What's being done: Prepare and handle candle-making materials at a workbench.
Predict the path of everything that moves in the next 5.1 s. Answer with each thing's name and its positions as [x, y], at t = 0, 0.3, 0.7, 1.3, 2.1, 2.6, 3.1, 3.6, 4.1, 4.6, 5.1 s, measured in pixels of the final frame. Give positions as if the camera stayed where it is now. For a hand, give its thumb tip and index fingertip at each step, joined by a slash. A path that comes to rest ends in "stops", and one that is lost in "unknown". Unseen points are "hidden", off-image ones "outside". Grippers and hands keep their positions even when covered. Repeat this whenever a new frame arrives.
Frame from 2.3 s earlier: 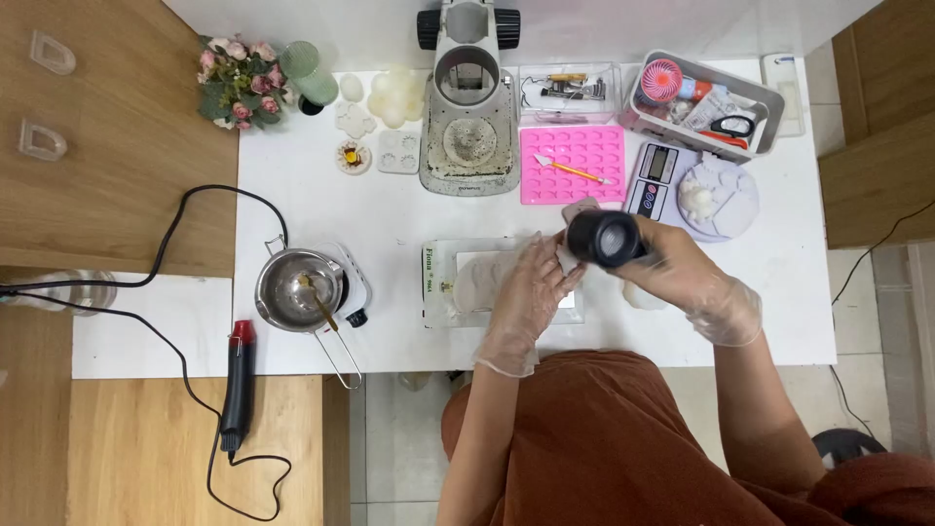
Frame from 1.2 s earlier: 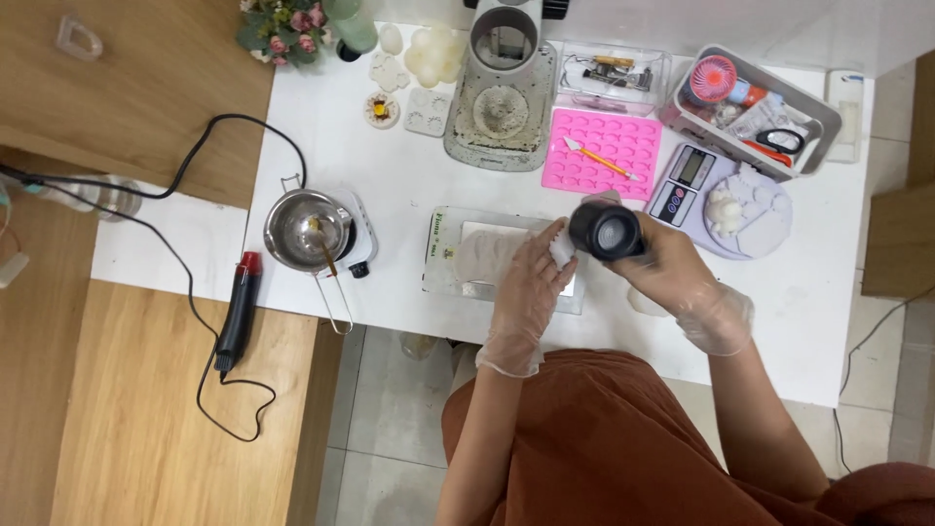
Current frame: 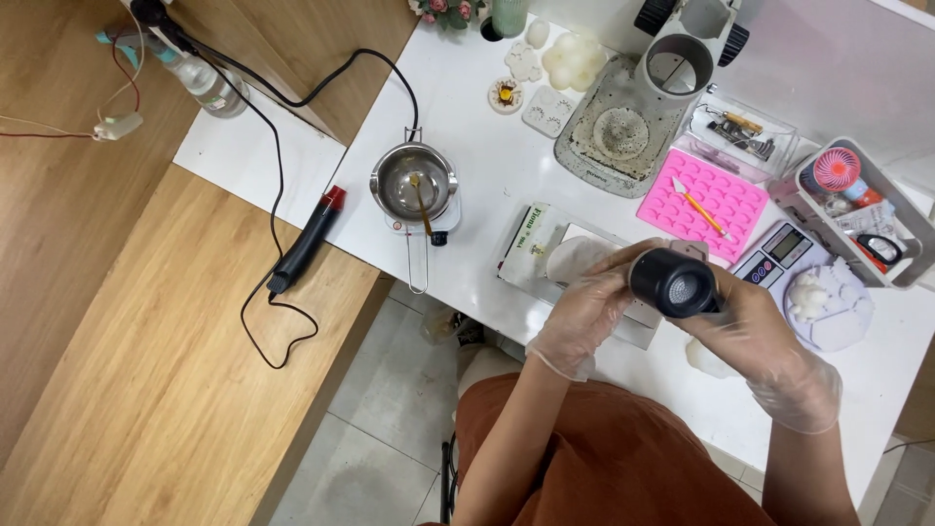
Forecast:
black handheld blower fan: [673, 283] [671, 273] [672, 264] [701, 265] [703, 276] [698, 285] [695, 294] [705, 295] [702, 294] [721, 292] [722, 300]
small translucent silicone mold: [628, 275] [621, 258] [623, 252] [652, 251] [652, 252] [649, 264] [650, 268] [656, 274] [659, 276] [672, 270] [675, 271]
left hand: [629, 264]/[657, 244] [626, 254]/[628, 222] [613, 239]/[625, 227] [653, 258]/[655, 234] [654, 264]/[655, 232] [658, 275]/[656, 247] [652, 278]/[656, 252] [652, 265]/[660, 250] [658, 271]/[667, 260] [661, 267]/[670, 249] [666, 272]/[668, 255]
right hand: [667, 310]/[674, 279] [661, 306]/[669, 272] [664, 293]/[675, 262] [683, 290]/[692, 267] [693, 301]/[696, 273] [690, 310]/[691, 277] [689, 320]/[690, 286] [695, 320]/[695, 277] [696, 323]/[697, 289] [709, 319]/[707, 280] [716, 327]/[714, 290]

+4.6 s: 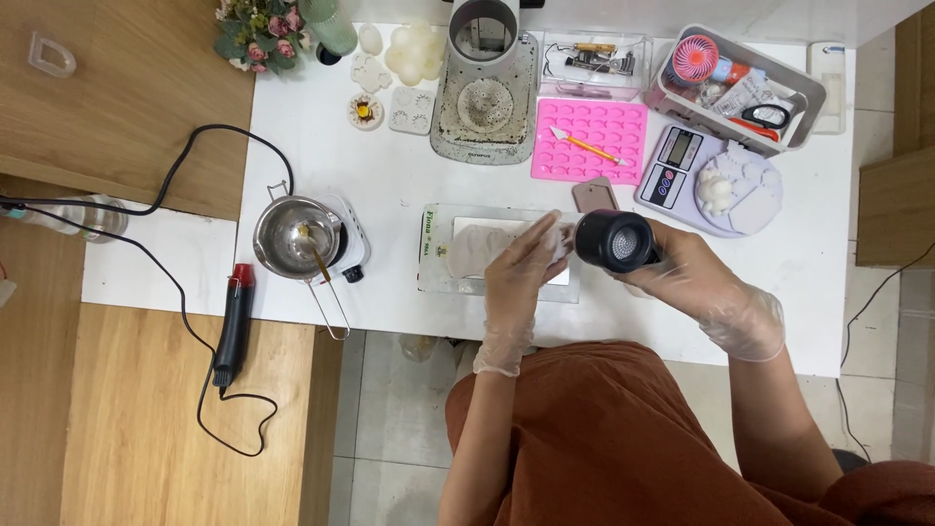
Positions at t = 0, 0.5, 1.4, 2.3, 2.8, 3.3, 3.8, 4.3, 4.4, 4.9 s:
black handheld blower fan: [615, 241] [620, 247] [620, 246] [621, 246] [605, 253] [600, 257] [576, 245] [581, 235] [587, 224] [573, 234]
small translucent silicone mold: [562, 237] [567, 236] [568, 241] [565, 234] [558, 235] [553, 238] [535, 235] [543, 212] [547, 213] hidden
left hand: [550, 239]/[556, 216] [557, 241]/[557, 222] [568, 251]/[569, 227] [568, 243]/[565, 215] [563, 246]/[560, 217] [563, 254]/[553, 212] [554, 243]/[554, 212] [553, 219]/[553, 187] [555, 230]/[554, 192] [532, 224]/[542, 215]
right hand: [611, 272]/[601, 233] [621, 277]/[612, 239] [617, 277]/[611, 238] [620, 276]/[616, 240] [602, 281]/[596, 237] [597, 288]/[591, 245] [581, 278]/[573, 235] [589, 271]/[581, 230] [587, 265]/[587, 226] [579, 270]/[584, 240]

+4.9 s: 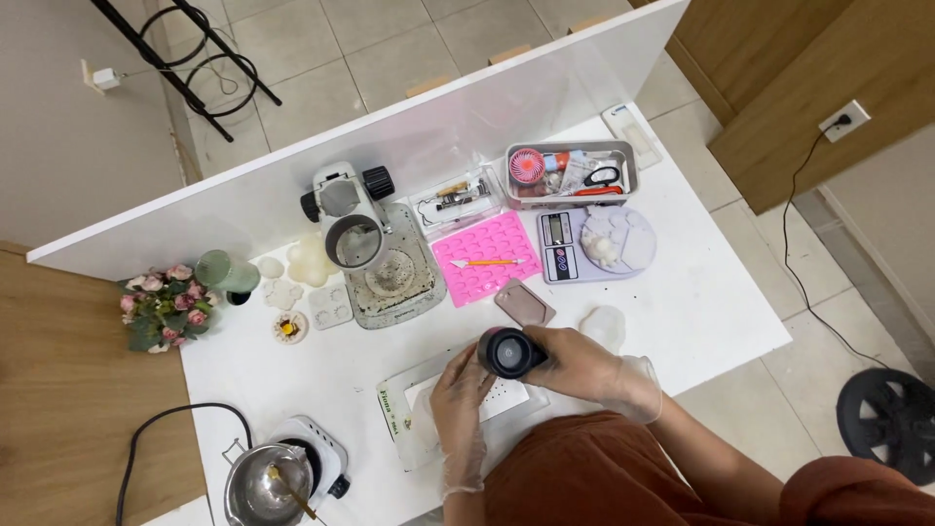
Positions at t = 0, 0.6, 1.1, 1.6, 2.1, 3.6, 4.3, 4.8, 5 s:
black handheld blower fan: [507, 352] [508, 369] [508, 376] [516, 379] [518, 396] [526, 354] [517, 362] [518, 351] [523, 334]
small translucent silicone mold: hidden hidden hidden hidden hidden [491, 378] [482, 367] [485, 350] [491, 351]
left hand: [474, 358]/[479, 344] [451, 355]/[475, 342] [482, 374]/[480, 357] [473, 385]/[469, 366] [489, 394]/[477, 371] [493, 386]/[483, 366] [485, 379]/[477, 341] [491, 363]/[475, 323] [502, 370]/[468, 320]
right hand: [527, 381]/[520, 350] [525, 386]/[514, 359] [528, 399]/[518, 374] [540, 402]/[528, 378] [547, 416]/[545, 394] [536, 394]/[522, 351] [536, 385]/[520, 349] [538, 377]/[514, 342] [543, 368]/[520, 329]

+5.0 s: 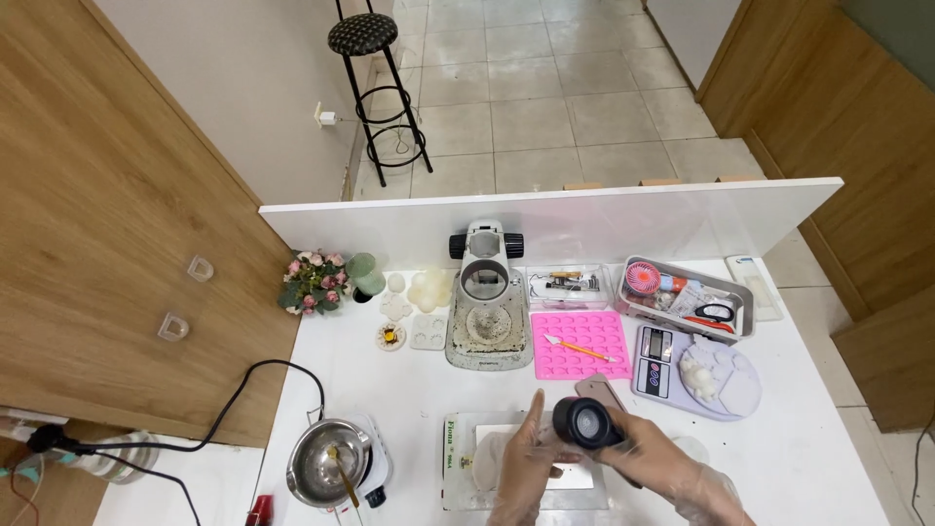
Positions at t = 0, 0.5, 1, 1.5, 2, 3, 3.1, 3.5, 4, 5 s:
black handheld blower fan: [583, 422] [589, 433] [597, 428] [592, 444] [584, 457] [596, 459] [600, 458] [609, 449] [618, 443] [604, 461]
small translucent silicone mold: [548, 428] [553, 436] [558, 434] [552, 443] [548, 456] [561, 461] [565, 460] [567, 457] [556, 439] [558, 453]
left hand: [554, 448]/[534, 392] [562, 450]/[546, 393] [561, 430]/[569, 413] [548, 436]/[550, 419] [544, 444]/[554, 434] [555, 445]/[565, 443] [557, 443]/[569, 441] [561, 436]/[574, 438] [563, 437]/[564, 423] [574, 463]/[564, 435]
right hand: [594, 461]/[581, 418] [595, 461]/[587, 425] [607, 463]/[600, 425] [600, 481]/[594, 439] [598, 496]/[580, 457] [602, 484]/[595, 450] [603, 485]/[593, 449] [607, 477]/[604, 446] [613, 466]/[615, 448] [616, 496]/[597, 455]

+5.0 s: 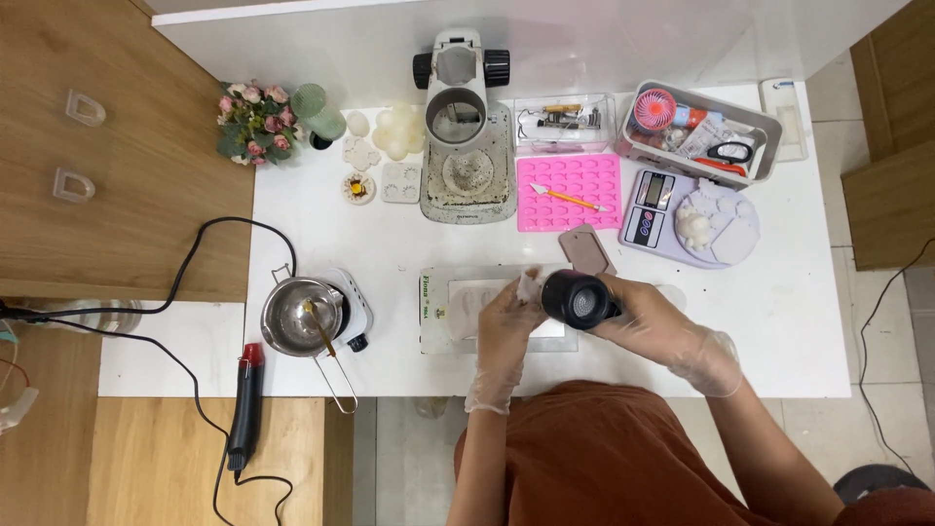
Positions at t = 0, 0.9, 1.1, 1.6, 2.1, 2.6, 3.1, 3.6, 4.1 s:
black handheld blower fan: [577, 300] [565, 300] [560, 301] [561, 302] [559, 291] [557, 298] [556, 303] [559, 305] [569, 305]
left hand: [545, 298]/[538, 270] [516, 296]/[528, 289] [507, 292]/[524, 286] [529, 285]/[537, 275] [517, 281]/[531, 271] [487, 282]/[518, 267] [505, 297]/[523, 274] [506, 303]/[528, 282] [519, 300]/[537, 283]
right hand: [584, 332]/[570, 293] [570, 319]/[555, 284] [568, 319]/[554, 282] [567, 320]/[559, 291] [560, 317]/[553, 278] [564, 326]/[558, 290] [563, 332]/[553, 299] [569, 338]/[561, 308] [577, 338]/[572, 318]

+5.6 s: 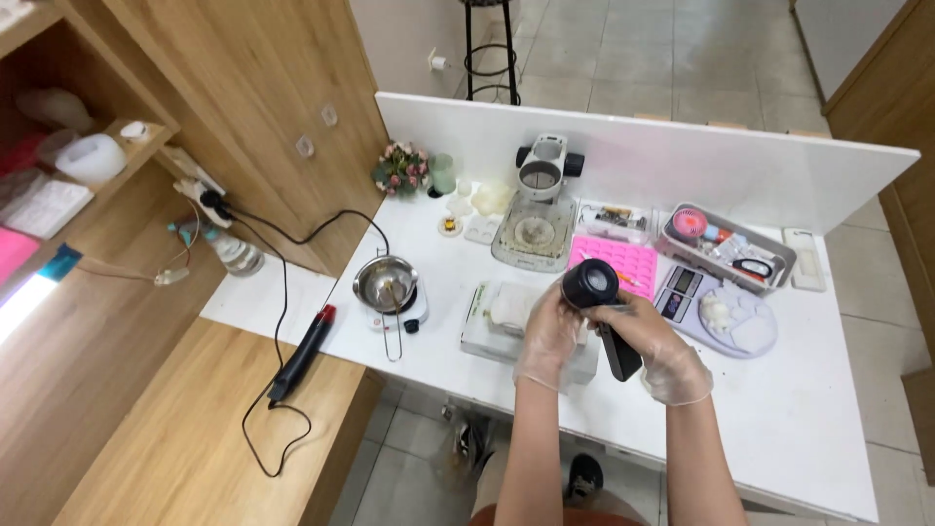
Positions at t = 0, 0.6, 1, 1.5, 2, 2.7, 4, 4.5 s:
black handheld blower fan: [593, 289] [611, 289] [602, 300] [611, 299] [601, 305] [597, 310] stops
left hand: [563, 280]/[583, 272] [570, 275]/[584, 265] [575, 273]/[589, 262] [575, 291]/[578, 267] [559, 283]/[580, 275] [563, 294]/[582, 285] [572, 301]/[583, 287] [576, 311]/[582, 292]
right hand: [589, 314]/[582, 319] [593, 314]/[601, 302] [589, 321]/[595, 312] [600, 318]/[601, 306] [590, 323]/[598, 308] [588, 328]/[596, 316] stops

